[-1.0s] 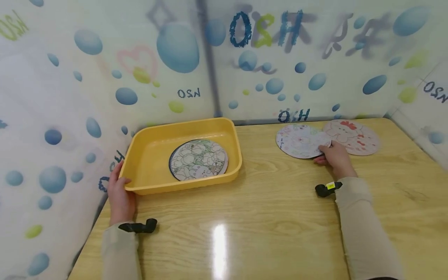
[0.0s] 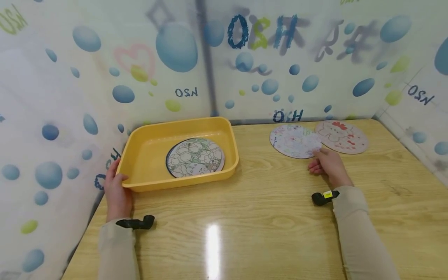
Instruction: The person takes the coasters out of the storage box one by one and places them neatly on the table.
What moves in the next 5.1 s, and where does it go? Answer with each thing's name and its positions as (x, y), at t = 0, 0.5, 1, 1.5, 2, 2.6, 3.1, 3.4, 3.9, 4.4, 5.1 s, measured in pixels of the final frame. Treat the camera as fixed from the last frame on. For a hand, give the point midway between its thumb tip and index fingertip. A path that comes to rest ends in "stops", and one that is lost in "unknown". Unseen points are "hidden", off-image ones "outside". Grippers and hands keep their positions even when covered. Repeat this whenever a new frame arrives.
right hand: (311, 151) (316, 149) (313, 145) (302, 143) (271, 143) (248, 143) (233, 144) (228, 145) (208, 156) (207, 164) (209, 166)

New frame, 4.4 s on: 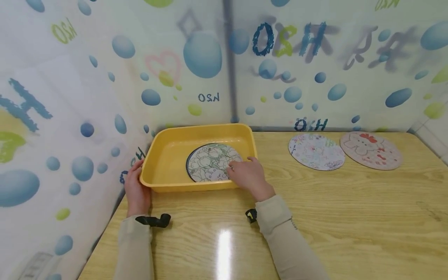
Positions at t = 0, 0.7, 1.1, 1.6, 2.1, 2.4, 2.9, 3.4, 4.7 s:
green line-patterned coaster: (215, 163) (216, 163) (212, 160) (213, 160) (213, 157) (215, 157) (224, 160) (228, 161) (254, 153)
right hand: (225, 168) (226, 170) (224, 162) (224, 173) (222, 164) (226, 155) (232, 146) (242, 146) (265, 148)

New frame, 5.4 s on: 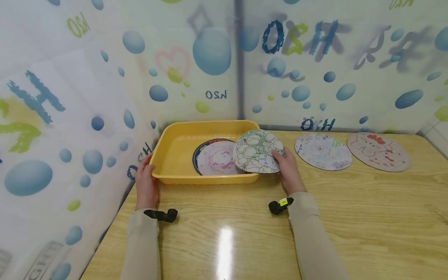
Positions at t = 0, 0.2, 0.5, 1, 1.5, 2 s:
green line-patterned coaster: (259, 151) (259, 151) (263, 149) (279, 143) stops
right hand: (272, 147) (272, 146) (278, 144) (294, 144) (293, 145) (282, 145)

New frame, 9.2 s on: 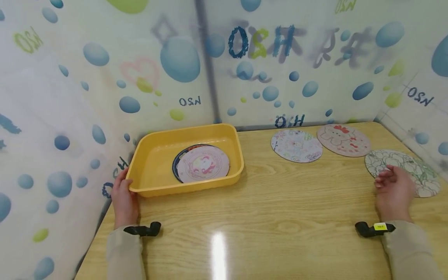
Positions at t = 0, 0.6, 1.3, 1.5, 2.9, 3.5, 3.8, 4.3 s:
right hand: (387, 166) (372, 162) (340, 153) (332, 153) (287, 151) (284, 151) stops

